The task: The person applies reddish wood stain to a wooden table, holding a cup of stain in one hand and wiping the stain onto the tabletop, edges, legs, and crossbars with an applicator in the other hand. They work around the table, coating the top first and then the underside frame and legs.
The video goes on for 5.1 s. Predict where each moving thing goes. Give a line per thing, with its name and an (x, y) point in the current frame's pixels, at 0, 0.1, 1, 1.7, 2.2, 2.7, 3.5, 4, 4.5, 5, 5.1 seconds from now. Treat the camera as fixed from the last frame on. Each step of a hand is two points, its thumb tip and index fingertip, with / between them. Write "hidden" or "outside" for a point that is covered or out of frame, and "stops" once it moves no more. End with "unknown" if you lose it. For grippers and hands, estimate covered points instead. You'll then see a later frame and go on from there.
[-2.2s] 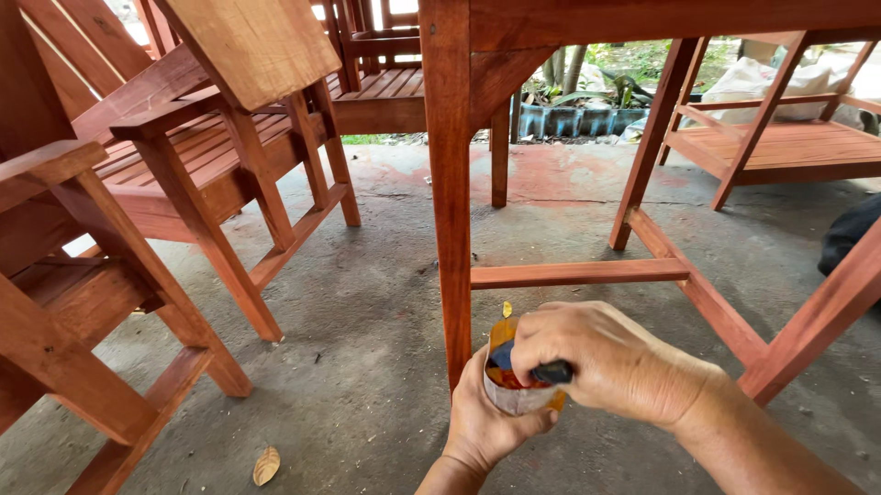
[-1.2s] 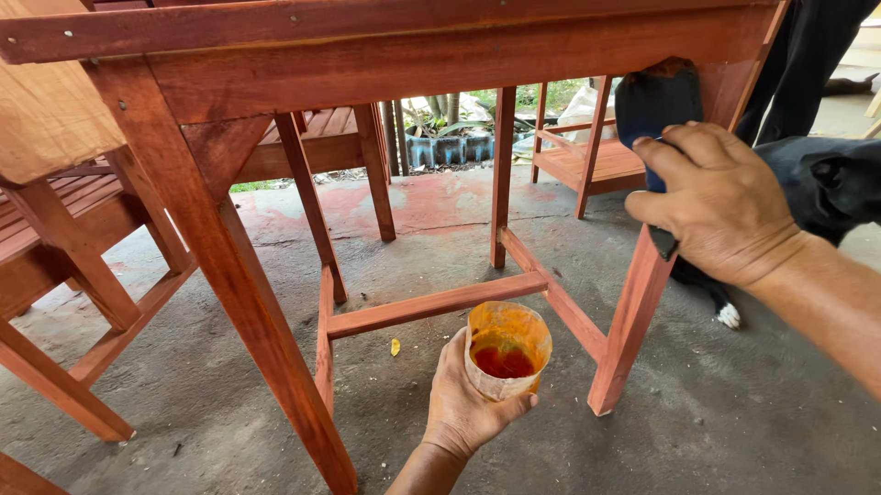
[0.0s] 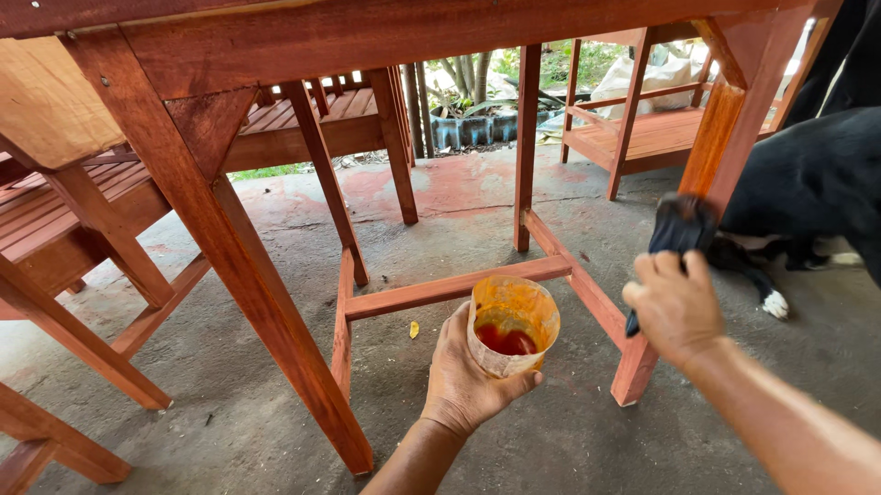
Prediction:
translucent plastic stain cup: (511, 327) (507, 329) (518, 333) (518, 332) (525, 328) (540, 346) (543, 351) (565, 348) (554, 356) stops
dark cloth-wrapped brush applicator: (672, 247) (654, 286) (641, 327) (695, 114) (669, 259) (628, 358) (629, 361) (630, 390) (616, 403) (602, 409) (604, 405)
left hand: (541, 381)/(477, 298) (537, 382)/(472, 302) (546, 386)/(484, 307) (545, 385)/(480, 305) (555, 381)/(488, 299) (564, 399)/(505, 319) (566, 399)/(508, 327) (585, 398)/(528, 325) (573, 406)/(516, 335) stops
right hand: (641, 301)/(641, 304) (625, 326)/(629, 333) (634, 326)/(630, 321) (701, 175)/(664, 153) (644, 304)/(649, 309) (611, 387)/(606, 383) (625, 364)/(621, 359) (619, 389)/(616, 386) (610, 406)/(605, 398) stops

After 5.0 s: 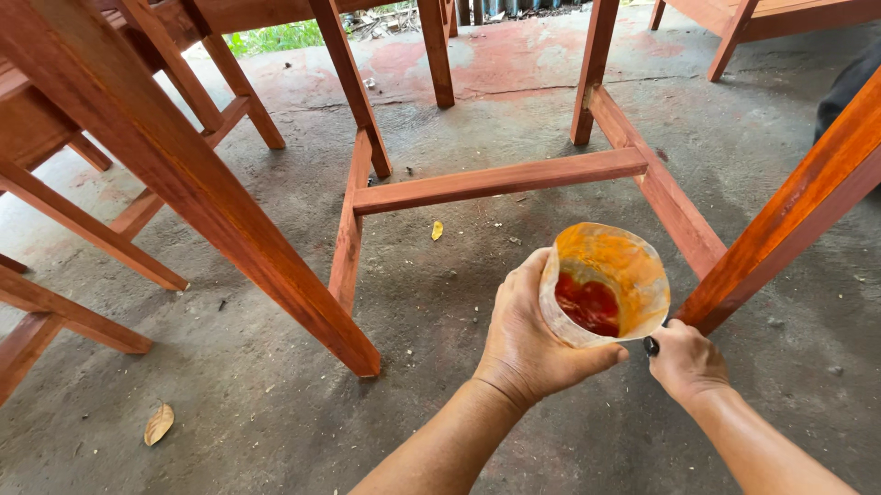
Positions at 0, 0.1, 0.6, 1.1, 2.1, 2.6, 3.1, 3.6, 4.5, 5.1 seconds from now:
translucent plastic stain cup: (603, 285) (600, 284) (633, 294) (598, 285) (630, 255) (648, 227) (642, 229) (679, 179) (685, 162) (679, 194)
dark cloth-wrapped brush applicator: (651, 345) (655, 341) (763, 250) (653, 337) outside outside (718, 220) (861, 78) outside (843, 330)
left hand: (619, 358)/(549, 249) (615, 361)/(553, 251) (654, 372)/(603, 264) (617, 358)/(544, 247) (653, 341)/(559, 207) (680, 316)/(574, 182) (703, 326)/(592, 175) (752, 255)/(650, 138) (749, 249)/(646, 132) (729, 276)/(633, 162)
right hand: (650, 342)/(650, 333) (657, 343)/(652, 330) (754, 265)/(753, 252) (656, 336)/(653, 320) outside outside (705, 280)/(681, 243) (869, 135)/(850, 91) outside outside

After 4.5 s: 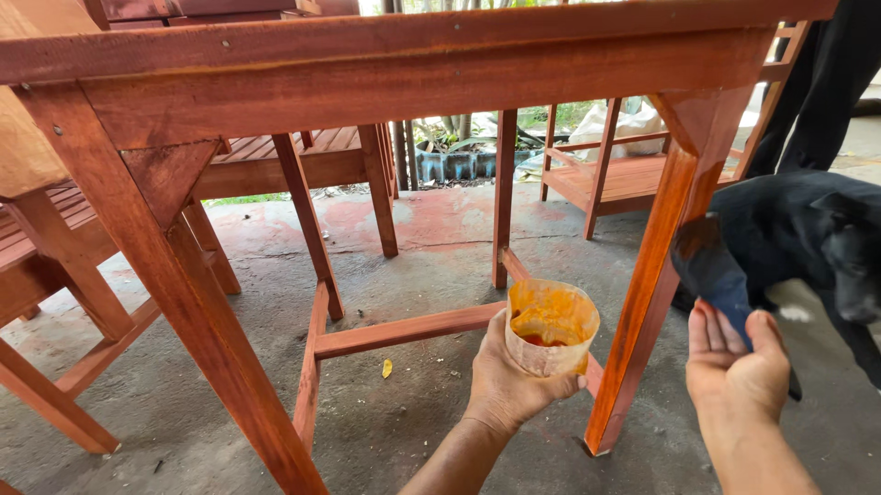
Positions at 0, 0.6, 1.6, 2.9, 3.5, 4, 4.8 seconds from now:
translucent plastic stain cup: (549, 329) (551, 346) (565, 369) (556, 393) (547, 398) stops
dark cloth-wrapped brush applicator: (724, 289) (678, 429) (649, 420) (629, 455) (623, 475) (622, 466) (633, 450)
left hand: (586, 380)/(529, 308) (582, 396)/(525, 324) (593, 422)/(541, 344) (582, 442)/(533, 371) (574, 447)/(523, 375) stops
right hand: (764, 311)/(755, 302) (704, 423)/(702, 427) (659, 431)/(667, 432) (632, 442)/(641, 444) (624, 463)/(638, 463) (631, 452)/(640, 454) (646, 436)/(655, 437)

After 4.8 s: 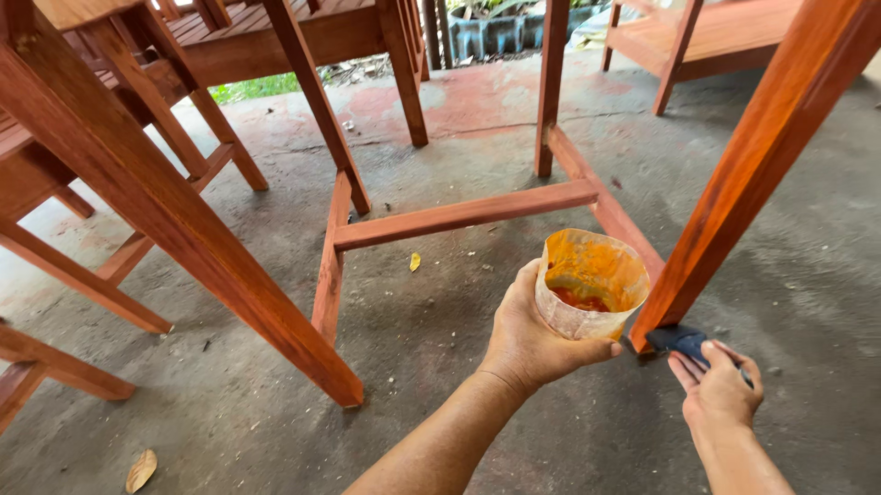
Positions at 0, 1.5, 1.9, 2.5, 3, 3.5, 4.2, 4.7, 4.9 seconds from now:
translucent plastic stain cup: (591, 285) (612, 192) (606, 168) (605, 149) (603, 141) (607, 144) (613, 139) stops
dark cloth-wrapped brush applicator: (691, 346) (866, 183) outside outside outside outside outside outside outside
left hand: (620, 345)/(563, 258) (663, 265)/(576, 160) (662, 245)/(569, 138) (663, 220)/(572, 121) (658, 221)/(557, 113) (634, 156)/(573, 120) (675, 218)/(562, 108) (676, 216)/(572, 113) (523, 83)/(592, 126)
right hand: (710, 332)/(721, 334) outside outside outside outside outside outside outside outside

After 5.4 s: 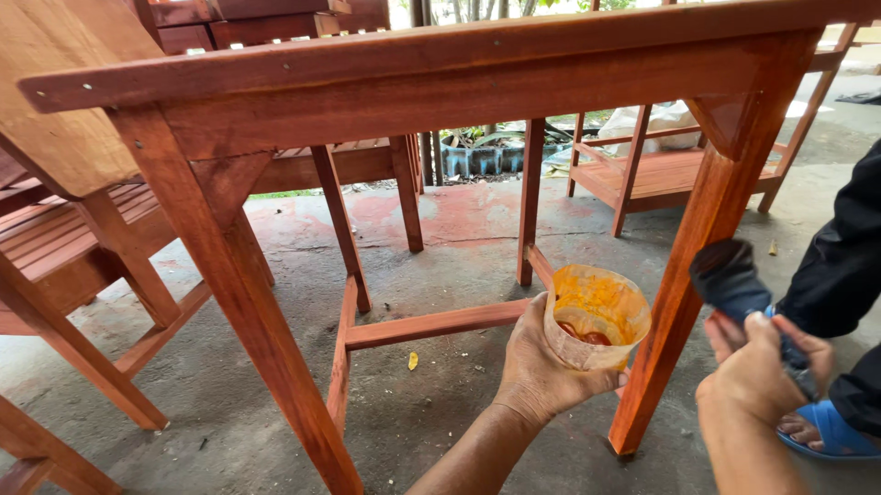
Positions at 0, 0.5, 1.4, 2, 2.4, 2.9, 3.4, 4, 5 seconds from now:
translucent plastic stain cup: (596, 318) (597, 329) (582, 316) (494, 353) (439, 364) (367, 374) (362, 368) (414, 365) (386, 392)
dark cloth-wrapped brush applicator: (747, 302) (704, 424) (691, 223) (617, 308) (459, 337) (350, 352) (345, 341) (453, 321) (373, 324)
left hand: (629, 374)/(576, 298) (632, 388)/(567, 302) (618, 378)/(550, 288) (525, 407)/(467, 325) (466, 417)/(406, 339) (391, 425)/(351, 341) (386, 406)/(359, 338) (443, 387)/(397, 343) (404, 414)/(369, 375)
right hand: (763, 311)/(787, 321) (712, 415)/(725, 424) (707, 266)/(678, 229) (613, 318)/(612, 304) (481, 365)/(465, 346) (349, 387)/(345, 384) (355, 365)/(342, 363) (490, 292)/(477, 305) (373, 311)/(377, 312)

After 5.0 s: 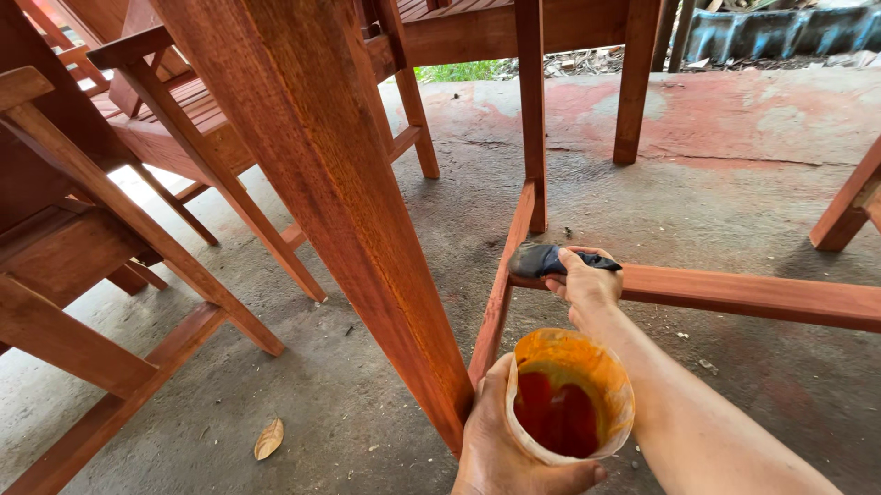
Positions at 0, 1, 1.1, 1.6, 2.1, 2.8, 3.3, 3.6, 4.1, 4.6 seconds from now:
translucent plastic stain cup: (569, 399) (670, 375) (667, 375) (643, 379) (624, 385) (573, 412) (592, 388) (647, 371) (628, 376) (598, 380)
dark cloth-wrapped brush applicator: (555, 261) outside outside outside (728, 261) (542, 256) (611, 293) (807, 317) outside (678, 293)
left hand: (599, 464)/(542, 352) (717, 449)/(623, 338) (714, 448)/(623, 336) (688, 448)/(597, 337) (671, 451)/(583, 348) (619, 453)/(554, 370) (639, 452)/(560, 350) (703, 440)/(608, 334) (679, 442)/(592, 339) (647, 440)/(562, 348)
right hand: (560, 243)/(565, 244) outside outside outside (709, 253)/(718, 243) (534, 247)/(537, 241) (606, 298)/(616, 288) (802, 322)/(822, 318) outside (668, 294)/(674, 286)

